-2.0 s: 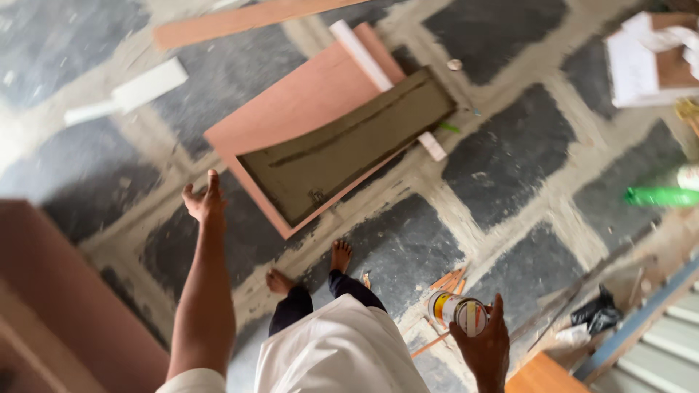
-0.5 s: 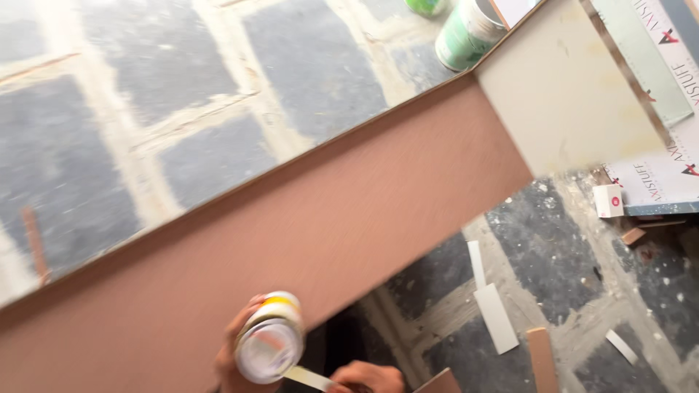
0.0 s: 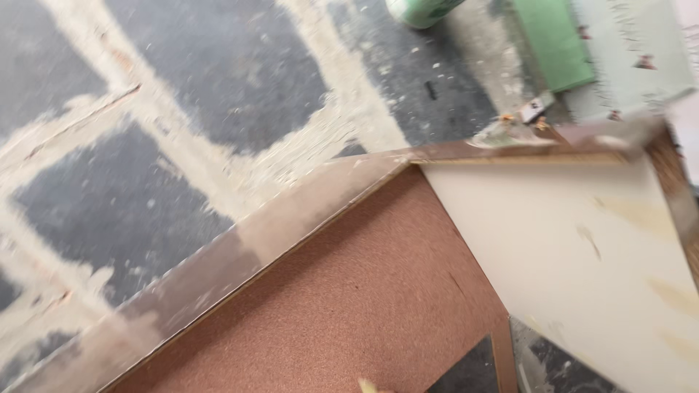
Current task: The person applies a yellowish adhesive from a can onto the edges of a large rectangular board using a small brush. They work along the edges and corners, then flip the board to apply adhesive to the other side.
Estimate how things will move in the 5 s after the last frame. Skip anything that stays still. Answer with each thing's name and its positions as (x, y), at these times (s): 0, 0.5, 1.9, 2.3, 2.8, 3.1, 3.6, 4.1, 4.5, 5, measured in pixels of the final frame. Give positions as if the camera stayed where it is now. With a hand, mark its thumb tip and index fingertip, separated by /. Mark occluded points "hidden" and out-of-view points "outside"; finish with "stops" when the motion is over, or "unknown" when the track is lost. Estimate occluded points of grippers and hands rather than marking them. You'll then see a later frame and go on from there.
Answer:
small white glue spreader strip: outside (381, 392) outside outside (427, 238) (419, 204) (416, 190) (446, 238) (491, 315) (510, 335)

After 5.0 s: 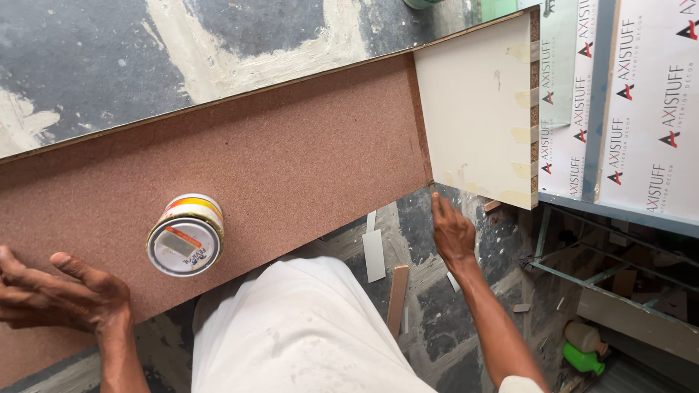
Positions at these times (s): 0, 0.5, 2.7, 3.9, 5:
small white glue spreader strip: (433, 189) (435, 194) (422, 125) (455, 198) (413, 62)
left hand: (60, 255)/(8, 249) (71, 249)/(15, 250) (78, 265)/(44, 266) (72, 266)/(29, 275) (63, 253)/(9, 256)
right hand: (447, 213)/(436, 195) (439, 203)/(437, 191) (436, 134)/(432, 129) (444, 205)/(441, 196) (409, 63)/(410, 56)

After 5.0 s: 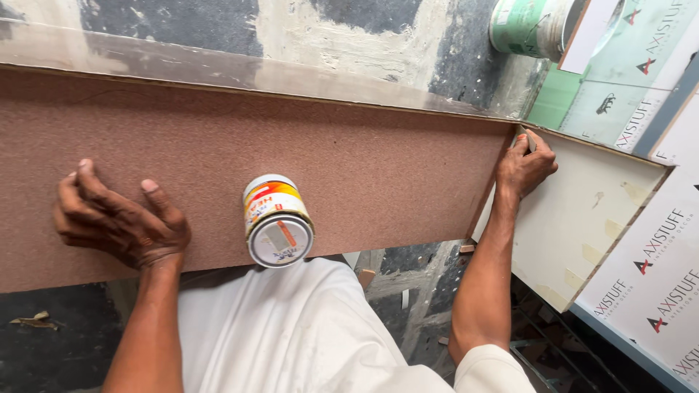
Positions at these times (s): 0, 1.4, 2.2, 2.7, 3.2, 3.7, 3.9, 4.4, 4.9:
small white glue spreader strip: (526, 139) (499, 225) (535, 149) (520, 190) (506, 228) (500, 224) (511, 206) (540, 143) (531, 141)
right hand: (523, 139)/(525, 131) (499, 221)/(491, 222) (536, 143)/(531, 149) (495, 129)/(501, 127) (506, 226)/(498, 227) (496, 222)/(490, 222) (505, 204)/(503, 202) (533, 145)/(527, 143) (525, 137)/(528, 138)

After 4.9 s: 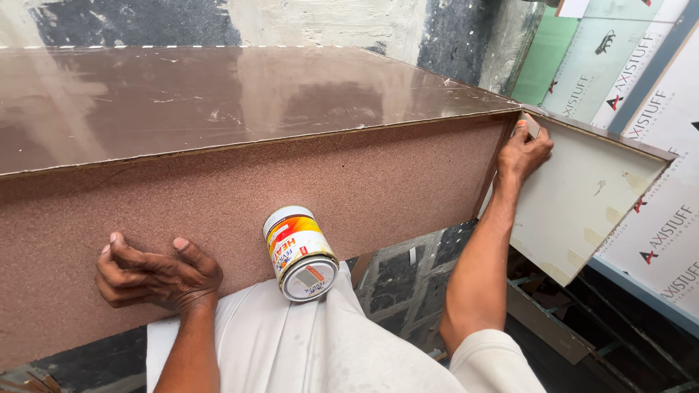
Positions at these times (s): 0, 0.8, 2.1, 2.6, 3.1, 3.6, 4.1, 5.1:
small white glue spreader strip: (530, 124) (497, 160) (536, 129) (411, 144) (529, 129) (429, 147) (518, 148) (329, 167)
right hand: (524, 121)/(527, 121) (488, 160)/(483, 162) (529, 126)/(520, 130) (416, 145)/(422, 132) (529, 127)/(526, 131) (426, 141)/(428, 137) (510, 144)/(502, 150) (341, 170)/(345, 154)

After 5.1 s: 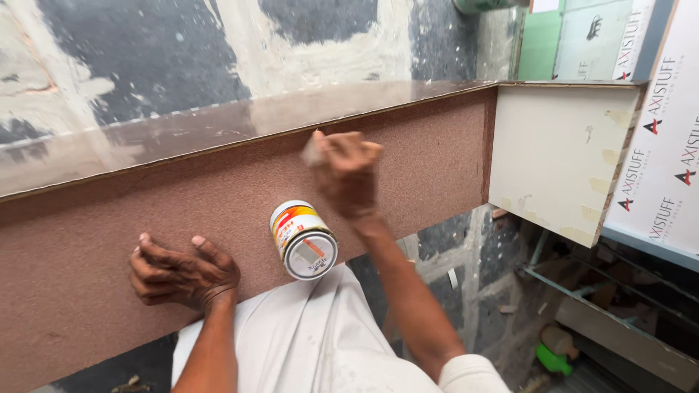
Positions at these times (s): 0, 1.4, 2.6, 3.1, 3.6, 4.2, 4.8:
small adhesive can with yellow and white label: (303, 239) (70, 355) outside outside outside stops
round metal can lid: (310, 255) (51, 379) outside outside outside stops
small white glue spreader strip: (312, 151) (519, 122) (349, 156) (221, 176) (339, 147) (338, 153) (350, 140)
left hand: (195, 240)/(145, 241) (152, 330)/(58, 339) (19, 385)/outside (13, 375)/outside (7, 349)/outside (16, 357)/outside outside
right hand: (322, 150)/(325, 138) (511, 123)/(502, 134) (347, 156)/(346, 158) (232, 174)/(237, 160) (331, 146)/(340, 138) (331, 158)/(338, 160) (342, 143)/(353, 146)

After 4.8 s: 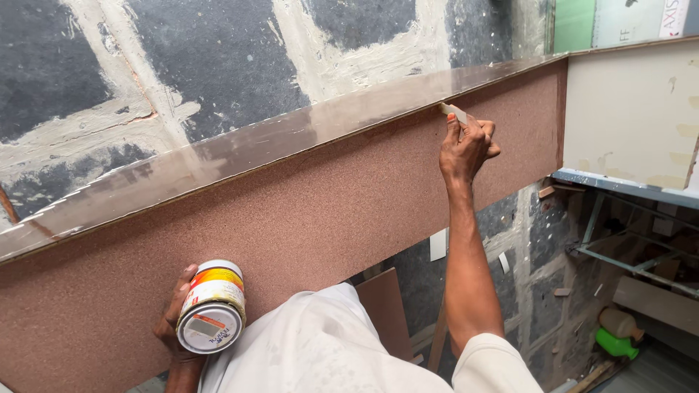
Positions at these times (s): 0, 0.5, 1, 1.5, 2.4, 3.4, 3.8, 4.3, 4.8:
small white glue spreader strip: (454, 114) (380, 136) (428, 135) (388, 145) (311, 165) (338, 172) (365, 165) (386, 161) (304, 171)
right hand: (449, 116)/(455, 119) (385, 144)/(379, 137) (432, 138)/(431, 140) (355, 154)/(355, 150) (318, 166)/(315, 167) (336, 177)/(331, 168) (365, 167)/(362, 154) (386, 156)/(382, 143) (309, 174)/(313, 171)

